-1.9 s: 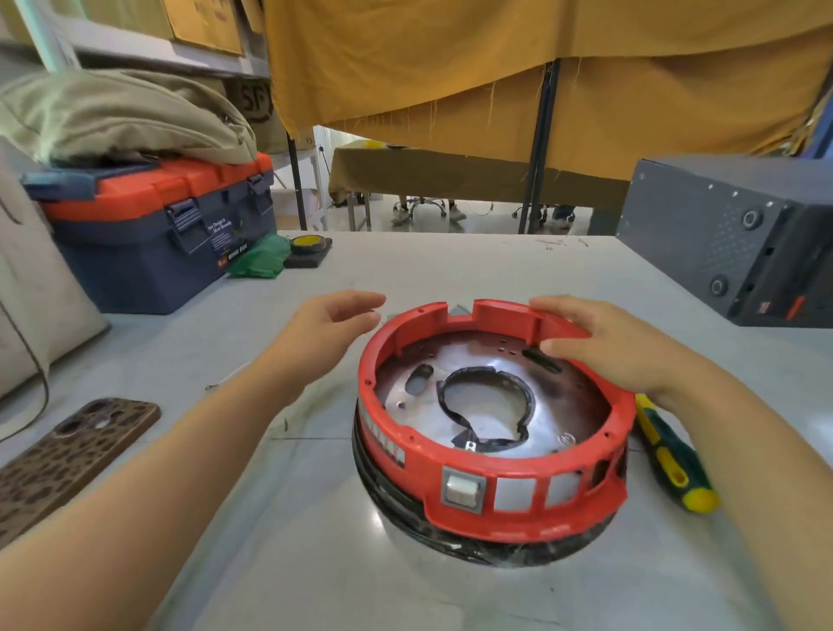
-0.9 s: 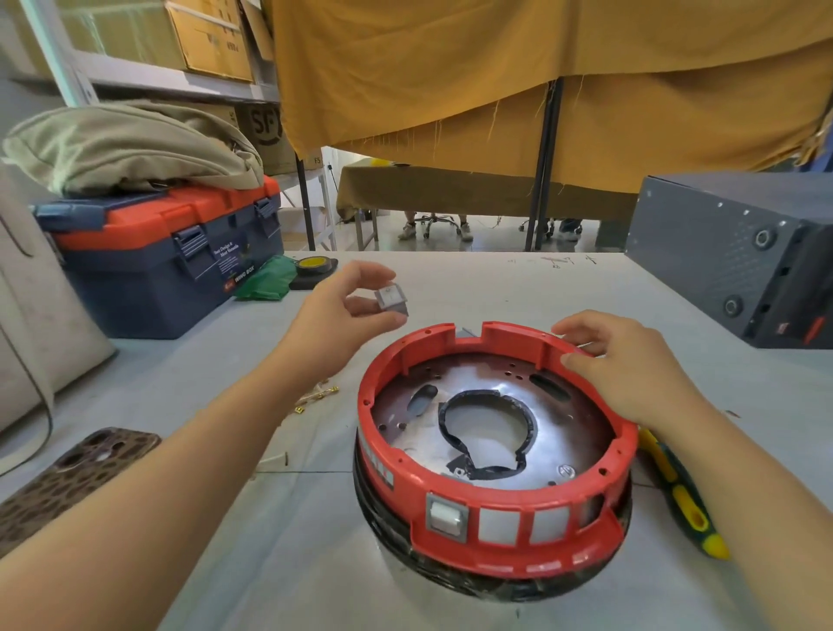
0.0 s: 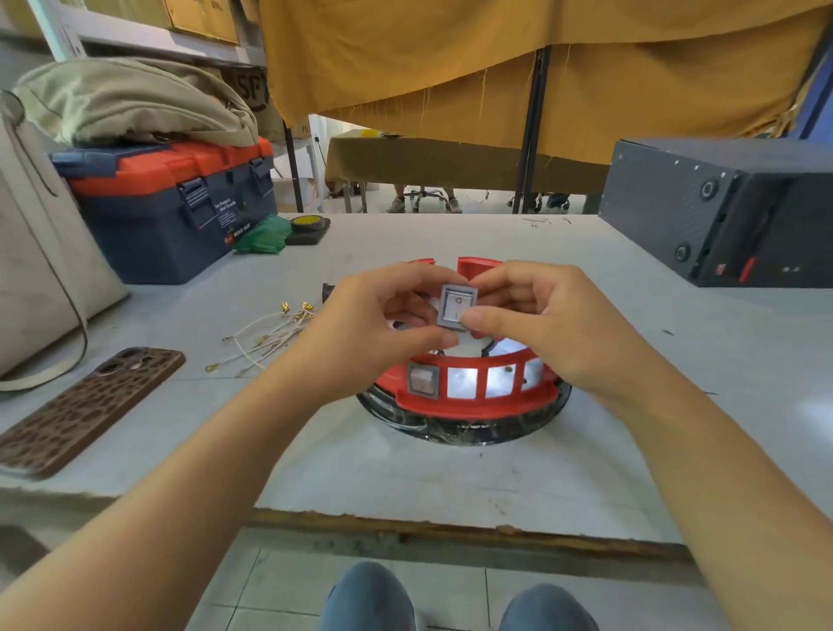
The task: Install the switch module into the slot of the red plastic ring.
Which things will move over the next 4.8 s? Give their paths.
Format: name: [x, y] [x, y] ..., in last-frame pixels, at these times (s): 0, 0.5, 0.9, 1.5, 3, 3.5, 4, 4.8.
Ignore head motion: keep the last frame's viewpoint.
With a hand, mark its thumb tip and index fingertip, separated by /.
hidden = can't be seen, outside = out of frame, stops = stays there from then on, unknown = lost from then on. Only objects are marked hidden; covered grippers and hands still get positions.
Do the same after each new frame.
grey square rocker switch: [457, 307] [456, 325] [459, 378] [464, 390] [459, 384] stops
left hand: [455, 334]/[472, 277] [458, 348]/[466, 287] [468, 389]/[465, 354] [465, 401]/[460, 374] [453, 363]/[463, 348] [454, 357]/[462, 349] [455, 357]/[463, 354] [452, 398]/[454, 353]
right hand: [457, 308]/[454, 287] [463, 308]/[456, 306] [466, 384]/[460, 362] [466, 408]/[466, 358] [471, 369]/[461, 357] [469, 365]/[466, 354] [466, 365]/[462, 359] [463, 408]/[467, 367]

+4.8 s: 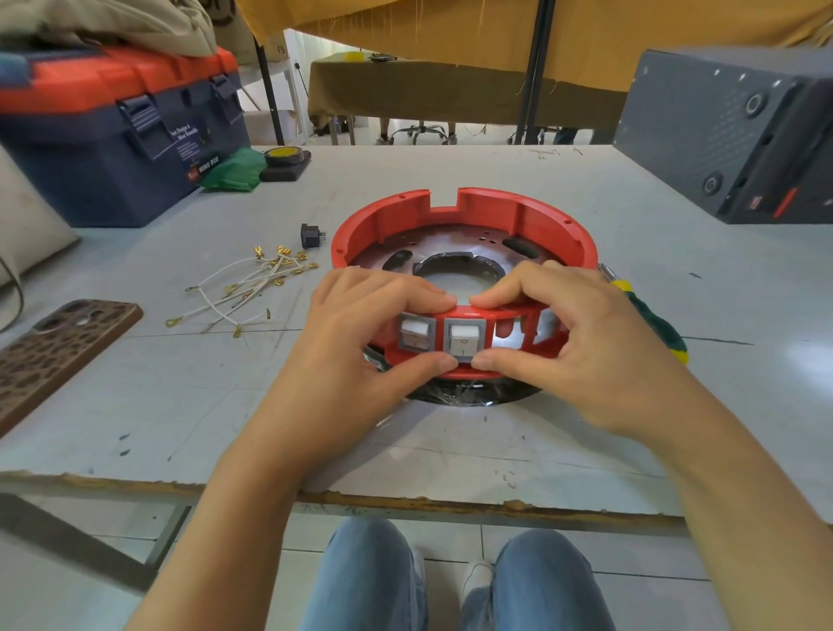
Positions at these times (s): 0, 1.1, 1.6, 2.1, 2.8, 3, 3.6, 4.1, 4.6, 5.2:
red plastic ring on metal and black base: [465, 294] [467, 294] [463, 305] [477, 326] [470, 324] [465, 319] [447, 301] [453, 294] stops
grey square rocker switch: [465, 338] [464, 344] [453, 322] stops
grey square rocker switch: hidden hidden hidden hidden [397, 201] [379, 172] [411, 171] [438, 238] [488, 279] [527, 330]
left hand: [454, 355]/[455, 301] [459, 319]/[458, 311] [357, 204]/[377, 196] [396, 222]/[408, 212] [408, 212]/[406, 192] [388, 190]/[383, 146] [421, 203]/[424, 143] [448, 273]/[464, 197] [490, 313]/[482, 220] [465, 326]/[474, 294]
right hand: [466, 366]/[472, 318] [475, 324]/[479, 327] [523, 216]/[519, 178] [556, 240]/[515, 204] [548, 229]/[513, 199] [545, 228]/[537, 204] [519, 218]/[502, 209] [496, 181]/[473, 185] [484, 291]/[473, 241] [528, 345]/[528, 309]

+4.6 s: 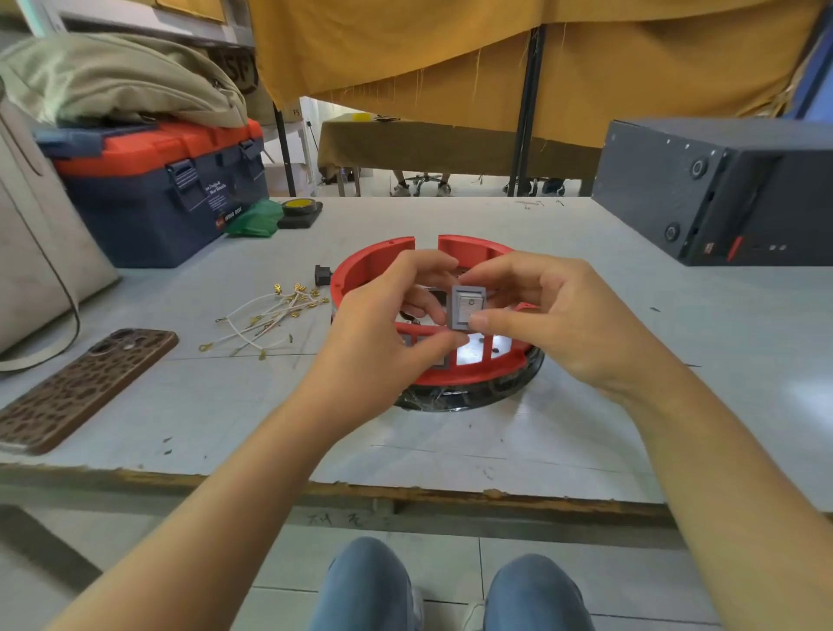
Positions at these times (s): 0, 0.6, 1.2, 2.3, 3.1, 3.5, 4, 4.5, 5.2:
red plastic ring on metal and black base: [440, 323] [444, 321] [453, 318] [451, 314] [450, 311] [452, 312] stops
grey square rocker switch: [467, 307] [498, 347] [472, 352] [474, 353] [472, 352] [470, 351] [470, 350] [468, 348] [466, 355]
left hand: [469, 334]/[461, 263] [450, 345]/[459, 321] [483, 370]/[457, 326] [472, 350]/[458, 323] [464, 325]/[460, 325] [462, 322]/[459, 326] [465, 363]/[455, 326] [462, 359]/[452, 329] [459, 335]/[452, 335]
right hand: [464, 316]/[455, 279] [500, 360]/[498, 330] [475, 365]/[469, 344] [480, 333]/[471, 321] [481, 335]/[477, 327] [479, 330]/[474, 326] [478, 365]/[477, 325] [473, 357]/[484, 329] [475, 335]/[472, 331]

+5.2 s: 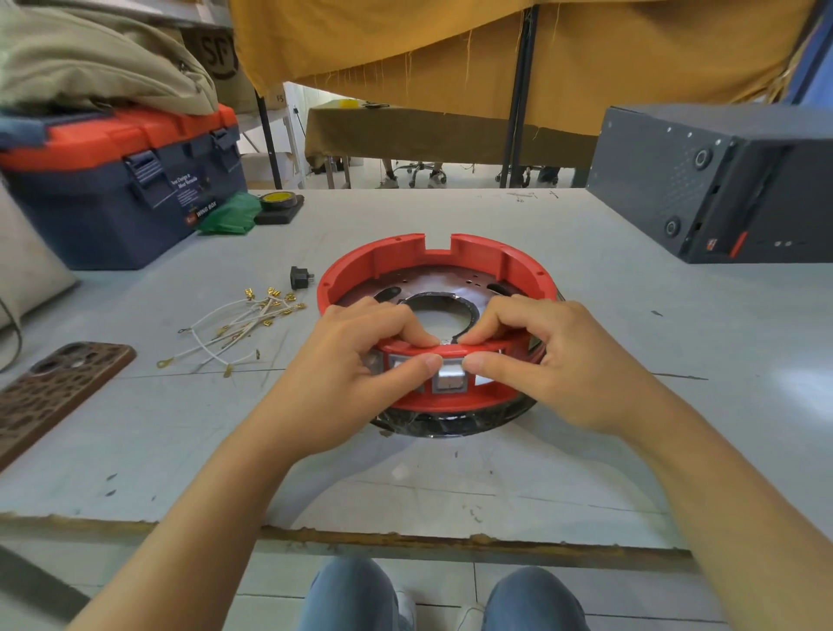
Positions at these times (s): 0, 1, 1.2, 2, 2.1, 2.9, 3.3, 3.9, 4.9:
red plastic ring on metal and black base: [440, 332] [447, 368] [452, 366] [449, 360] [449, 362] [436, 326] [425, 324] [428, 301] [434, 277]
grey square rocker switch: [450, 376] [409, 405] stops
grey square rocker switch: hidden hidden hidden [401, 239] [391, 231] [403, 264] [365, 290] [436, 332] [453, 314]
left hand: [442, 356]/[434, 353] [353, 228]/[381, 226] [380, 254]/[398, 243] [405, 250]/[403, 223] [394, 246]/[395, 208] [409, 293]/[419, 242] [376, 321]/[379, 268] [446, 349]/[450, 306] [454, 328]/[459, 295]
right hand: [461, 354]/[456, 349] [508, 271]/[478, 247] [509, 270]/[480, 243] [521, 265]/[508, 260] [521, 272]/[505, 275] [524, 250]/[490, 243] [418, 330]/[416, 323] [442, 315]/[433, 302] [451, 317]/[442, 285]

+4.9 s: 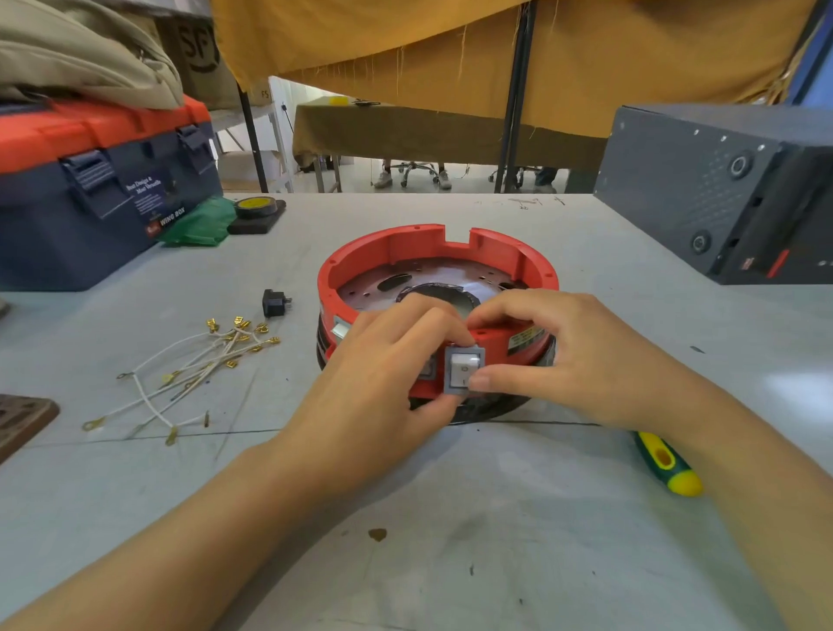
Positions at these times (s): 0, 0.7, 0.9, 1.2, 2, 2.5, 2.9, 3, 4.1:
left hand: [464, 386]/[471, 345] [470, 399]/[447, 326] [473, 400]/[451, 327] [464, 390]/[458, 344] [460, 358]/[458, 322] [462, 360]/[458, 325] [462, 374]/[451, 331] [462, 372]/[452, 331] [459, 343]/[453, 327]

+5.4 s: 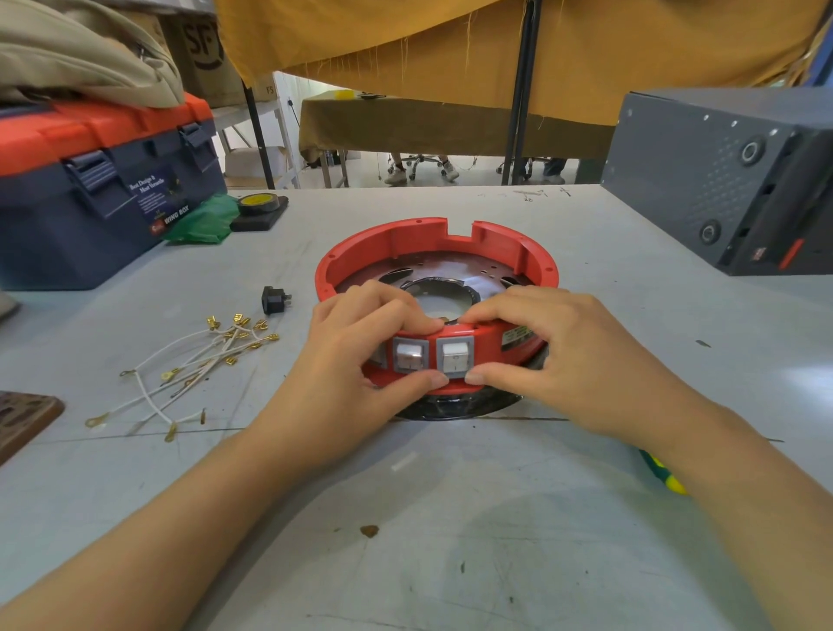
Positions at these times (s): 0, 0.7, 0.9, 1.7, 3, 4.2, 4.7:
red plastic ring on metal and black base: [437, 317] [438, 317] [438, 317] [442, 375] [442, 404] [438, 413] [433, 410]
grey square rocker switch: [454, 356] [455, 354] [456, 355] [502, 445] stops
small black power socket: [275, 301] [275, 301] [275, 301] hidden [290, 253] [393, 213] [402, 238]
left hand: [453, 374]/[439, 327] [449, 363]/[433, 330] [452, 364]/[437, 331] [334, 297]/[342, 258] [311, 274]/[316, 247] [406, 261]/[414, 222] [426, 274]/[428, 238]
right hand: [461, 370]/[454, 327] [461, 363]/[453, 330] [460, 363]/[453, 331] [503, 308]/[492, 336] [468, 274]/[438, 260] [467, 270]/[442, 258] [461, 274]/[446, 259]

